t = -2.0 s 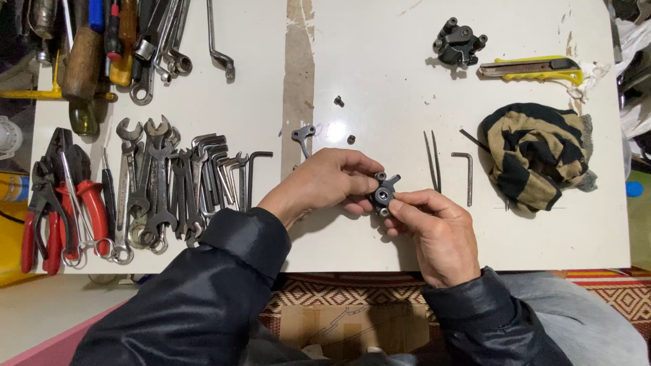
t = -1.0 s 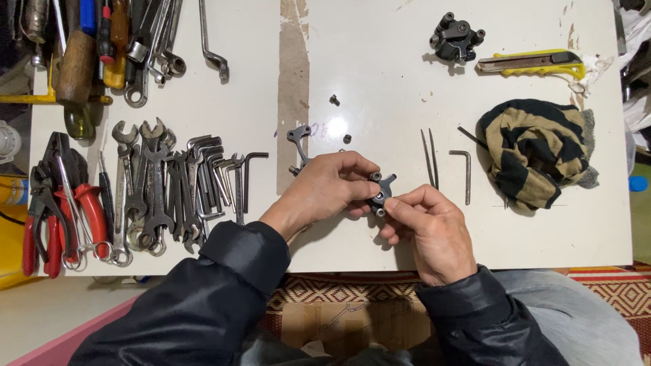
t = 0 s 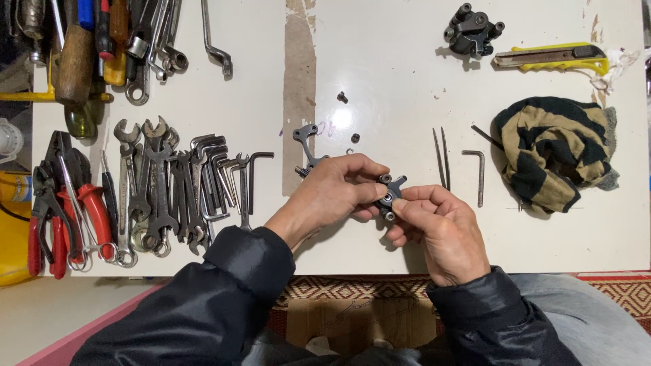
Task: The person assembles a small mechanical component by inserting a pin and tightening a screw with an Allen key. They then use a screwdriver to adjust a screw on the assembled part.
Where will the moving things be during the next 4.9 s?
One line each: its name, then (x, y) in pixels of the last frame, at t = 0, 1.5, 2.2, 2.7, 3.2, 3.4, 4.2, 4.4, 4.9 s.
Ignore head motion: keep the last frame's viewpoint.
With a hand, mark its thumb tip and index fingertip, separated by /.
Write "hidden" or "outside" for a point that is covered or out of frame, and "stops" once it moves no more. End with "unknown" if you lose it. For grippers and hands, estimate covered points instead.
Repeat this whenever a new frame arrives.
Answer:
short black screw: (356, 137) (356, 137) (356, 137) (356, 137) (356, 137) (356, 137) (354, 140) (354, 143) (377, 162)
left hand: (385, 192)/(386, 177) (385, 206)/(386, 188) (387, 210)/(387, 189) stops
right hand: (396, 203)/(400, 198) (391, 199)/(395, 193) (386, 197)/(395, 193) (392, 198)/(399, 194) (389, 199)/(393, 190) (390, 202)/(393, 196) (353, 146)/(353, 125) (354, 144)/(353, 134) (369, 146)/(370, 139)

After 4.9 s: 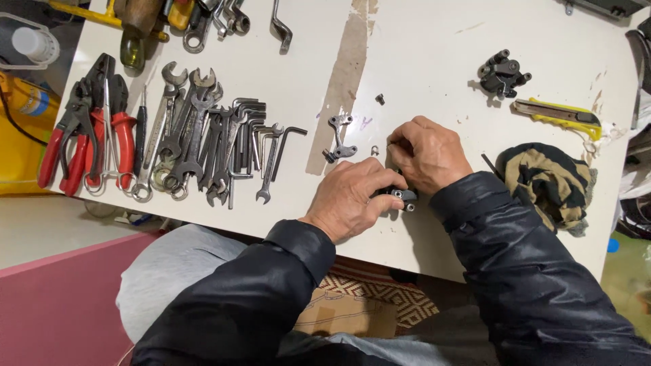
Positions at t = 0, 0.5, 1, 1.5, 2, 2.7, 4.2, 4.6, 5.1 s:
short black screw: (398, 161) (418, 186) hidden hidden hidden hidden hidden hidden hidden
right hand: (393, 146)/(395, 140) (423, 192)/(428, 184) (412, 194)/(417, 191) (412, 194)/(412, 194) (405, 192)/(412, 193) (405, 194)/(410, 200) (398, 192)/(395, 184) (407, 191)/(405, 190) (426, 196)/(419, 191)

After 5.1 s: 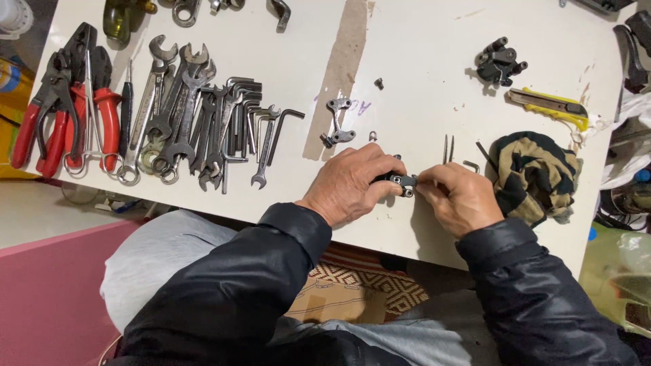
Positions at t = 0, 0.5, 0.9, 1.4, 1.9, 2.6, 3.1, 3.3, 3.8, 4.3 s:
right hand: (424, 183)/(417, 178) (407, 182)/(410, 176) (407, 180)/(414, 177) (403, 183)/(410, 180) (406, 183)/(411, 180) (425, 198)/(427, 198) (384, 218)/(382, 206) (378, 218)/(379, 209) (386, 219)/(390, 212) (382, 214)/(386, 206)

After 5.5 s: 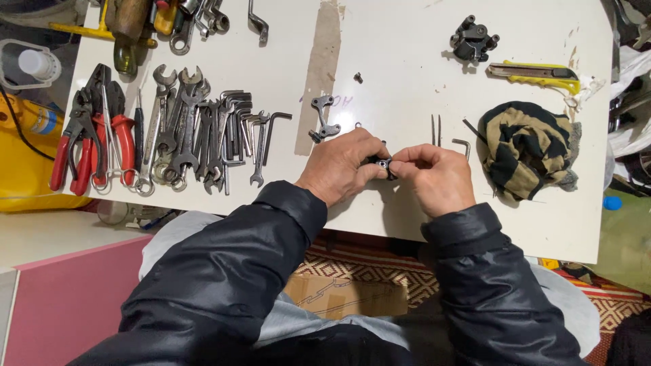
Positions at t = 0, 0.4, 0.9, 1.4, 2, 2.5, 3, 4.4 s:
short black screw: (423, 171) (423, 171) (423, 171) (423, 171) (423, 171) (420, 172) (420, 172) (399, 168)
right hand: (395, 166)/(396, 159) (388, 163)/(393, 156) (392, 161)/(396, 154) (390, 164)/(398, 158) (446, 161)/(446, 153) (424, 177)/(427, 170) (423, 177)/(429, 172) (418, 172)/(413, 161)

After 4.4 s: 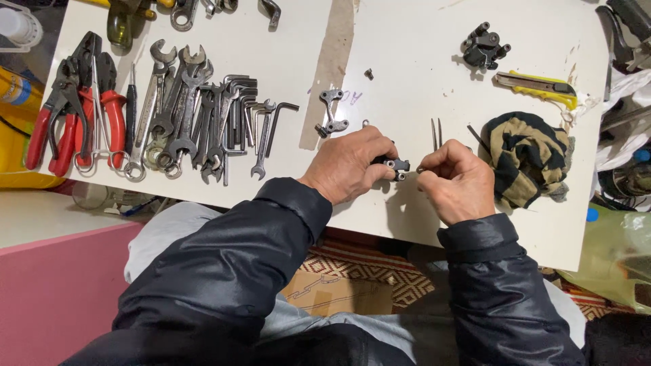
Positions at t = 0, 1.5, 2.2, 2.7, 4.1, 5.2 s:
short black screw: (418, 170) (394, 163) (387, 161) (386, 161) (395, 164) hidden
right hand: (426, 174)/(422, 164) (399, 164)/(405, 158) (383, 164)/(393, 158) (394, 161)/(404, 159) (406, 159)/(412, 150) (394, 164)/(400, 161)

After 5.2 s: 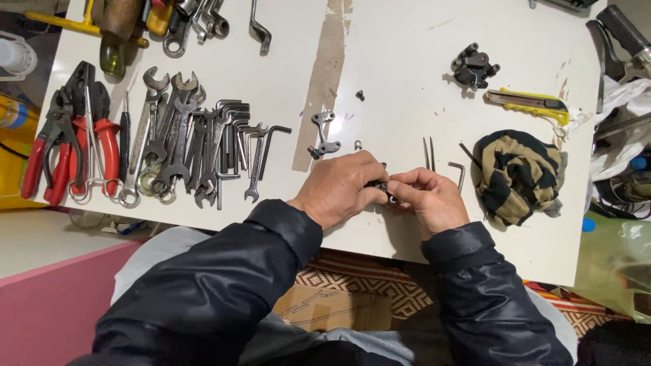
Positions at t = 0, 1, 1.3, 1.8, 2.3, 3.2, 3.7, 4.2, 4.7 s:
black Allen key: (468, 153) (468, 153) (468, 153) (468, 153) (472, 158) (452, 174) (448, 187) (423, 186) (418, 186)
right hand: (386, 185)/(393, 182) (474, 174)/(471, 166) (457, 191)/(471, 190) (461, 191)/(468, 195) (472, 168)/(481, 161) (474, 180)/(451, 168) (450, 200)/(442, 172) (417, 182)/(415, 173) (406, 180)/(403, 174)

